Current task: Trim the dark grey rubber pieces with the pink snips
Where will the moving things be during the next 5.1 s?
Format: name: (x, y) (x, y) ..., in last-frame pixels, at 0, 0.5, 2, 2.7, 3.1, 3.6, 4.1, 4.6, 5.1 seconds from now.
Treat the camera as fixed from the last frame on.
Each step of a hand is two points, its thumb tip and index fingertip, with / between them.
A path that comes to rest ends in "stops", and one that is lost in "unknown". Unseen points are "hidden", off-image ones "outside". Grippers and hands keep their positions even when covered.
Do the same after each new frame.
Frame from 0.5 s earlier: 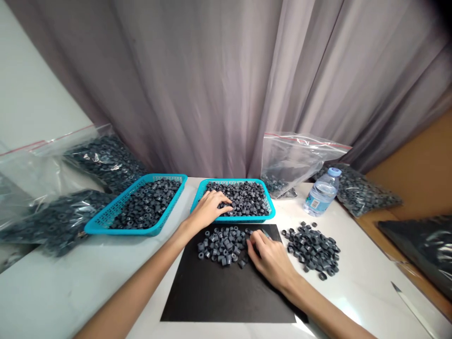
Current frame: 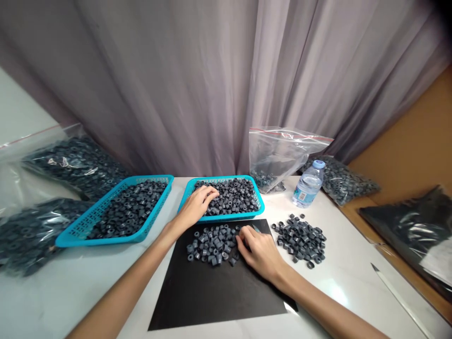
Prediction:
left hand: (217, 193)/(219, 196) (224, 202)/(221, 207) (217, 227)/(219, 221) (204, 207)/(206, 203) (211, 196)/(213, 192) (211, 197)/(216, 189) (210, 215)/(208, 211) (215, 193)/(220, 191) (220, 204)/(219, 204)
right hand: (240, 237)/(241, 242) (239, 239)/(240, 244) (234, 244)/(240, 248) (232, 248)/(236, 250) (234, 246)/(236, 251) (234, 246)/(237, 252) (233, 255)/(232, 240) (238, 244)/(234, 238) (239, 243)/(234, 242)

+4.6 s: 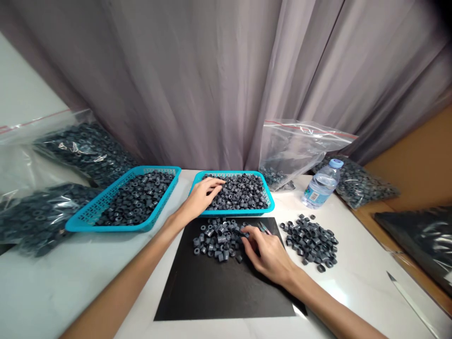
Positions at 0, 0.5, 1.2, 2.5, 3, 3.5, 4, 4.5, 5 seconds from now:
dark grey rubber piece: hidden hidden hidden hidden hidden hidden hidden (241, 254) (245, 263)
left hand: (223, 186)/(228, 185) (228, 198)/(226, 198) (229, 186)/(229, 187) (225, 195)/(223, 200) (213, 228)/(208, 234) (215, 221)/(210, 227) (240, 263)/(240, 252) (238, 259)/(242, 249) (243, 266)/(248, 261)
right hand: (245, 240)/(241, 233) (246, 239)/(241, 237) (245, 238)/(242, 239) (242, 246)/(244, 246) (255, 251)/(256, 257) (258, 234)/(254, 236) (252, 260)/(249, 256) (256, 256)/(250, 257) (254, 268)/(251, 260)

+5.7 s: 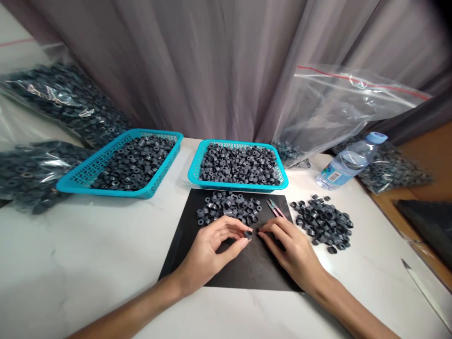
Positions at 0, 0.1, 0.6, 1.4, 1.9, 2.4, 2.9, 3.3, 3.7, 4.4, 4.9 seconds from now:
dark grey rubber piece: (258, 229) (261, 228) (259, 233) (253, 237) (251, 237) (248, 233) (248, 234) (249, 234) (249, 235) stops
dark grey rubber piece: hidden hidden hidden hidden hidden hidden hidden hidden (256, 233) (252, 247) (260, 241)
left hand: (248, 239)/(248, 230) (247, 238)/(247, 231) (249, 240)/(248, 233) (254, 251)/(253, 234) (251, 240)/(249, 232) (248, 237)/(250, 233) (249, 236)/(248, 229) (250, 236)/(250, 230) (249, 237)/(251, 233) (251, 245)/(258, 234) (251, 243)/(256, 237)
right hand: (265, 235)/(260, 235) (264, 233)/(262, 235) (263, 237)/(262, 235) (257, 245)/(255, 236) (255, 249)/(250, 237) (263, 234)/(253, 228) (261, 238)/(249, 226) (261, 237)/(248, 227) (263, 236)/(257, 236) (259, 254)/(256, 254) (266, 247)/(264, 247)

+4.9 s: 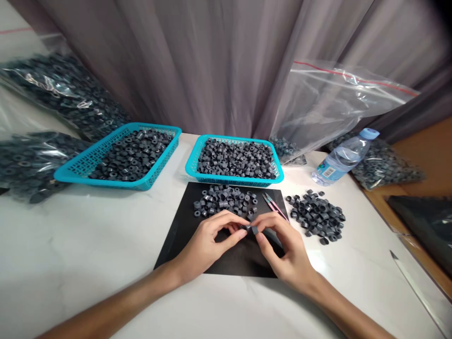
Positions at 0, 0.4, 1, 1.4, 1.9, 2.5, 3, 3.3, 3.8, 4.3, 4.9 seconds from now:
dark grey rubber piece: hidden hidden hidden hidden hidden hidden hidden (246, 244) (229, 248) (229, 246) hidden
left hand: (245, 232)/(250, 227) (246, 232)/(250, 228) (248, 235)/(249, 232) (248, 234)/(250, 233) (243, 226)/(252, 224) (242, 222)/(250, 234) (247, 232)/(253, 232) (247, 232)/(252, 238) (242, 227)/(240, 240) (244, 228)/(248, 240) (248, 229)/(246, 244)
right hand: (259, 236)/(257, 235) (258, 231)/(255, 230) (254, 231)/(254, 231) (260, 233)/(257, 232) (260, 234)/(259, 228) (258, 234)/(254, 227) (255, 240)/(248, 226) (257, 237)/(249, 226) (253, 234)/(252, 225) (252, 235)/(250, 229) (253, 237)/(250, 234)

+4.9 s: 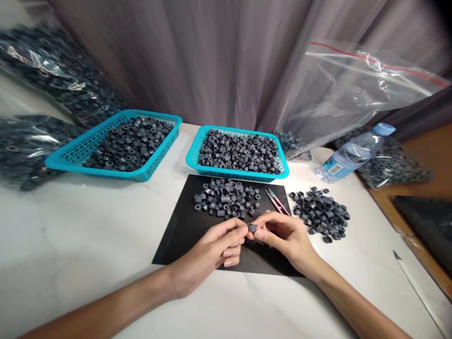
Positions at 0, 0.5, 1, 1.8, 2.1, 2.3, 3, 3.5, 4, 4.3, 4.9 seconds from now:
dark grey rubber piece: (252, 228) (252, 229) (252, 229) (249, 226) (247, 225) (247, 214) hidden hidden hidden hidden (255, 222)
left hand: (251, 225)/(248, 240) (252, 226)/(249, 241) (251, 225)/(246, 241) (251, 223)/(243, 238) (243, 221)/(239, 241) (243, 221)/(224, 244) (353, 72)/(342, 75) unknown
right hand: (255, 234)/(251, 230) (254, 234)/(251, 231) (255, 234)/(250, 230) (252, 231)/(249, 228) (251, 230)/(248, 226) (249, 217)/(246, 217) (239, 214)/(240, 217) (236, 225)/(237, 226) (242, 225)/(240, 226) (259, 219)/(254, 215) (260, 227)/(256, 224)

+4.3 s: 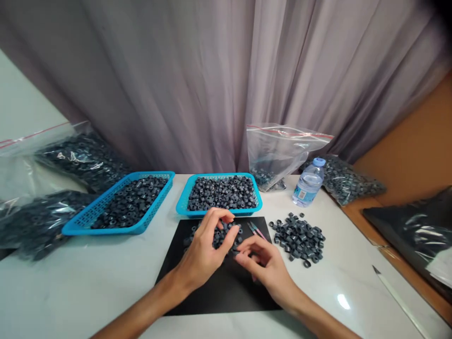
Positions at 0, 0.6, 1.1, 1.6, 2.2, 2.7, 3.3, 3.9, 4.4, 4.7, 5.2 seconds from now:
pink snips: (257, 232) (257, 232) (257, 232) (258, 234) (254, 247) (244, 256) (257, 262) (312, 226) (286, 240) (249, 278) (252, 272)
dark grey rubber piece: hidden (236, 259) (235, 262) (234, 260) (233, 259) (228, 257) (224, 256) hidden hidden hidden hidden
left hand: (231, 228)/(232, 223) (236, 266)/(240, 257) (238, 267)/(237, 260) (234, 266)/(237, 255) (228, 261)/(233, 253) (224, 254)/(232, 251) (229, 256)/(232, 250) (203, 241)/(204, 239) (209, 254)/(214, 245) (221, 270)/(233, 261) (220, 264)/(229, 255)
right hand: (237, 256)/(237, 253) (238, 263)/(239, 261) (244, 260)/(242, 257) (262, 243)/(256, 234) (250, 253)/(241, 237) (250, 264)/(235, 247) (255, 257)/(246, 254) (303, 224)/(315, 237) (283, 236)/(277, 233) (257, 266)/(234, 257) (255, 266)/(236, 260)

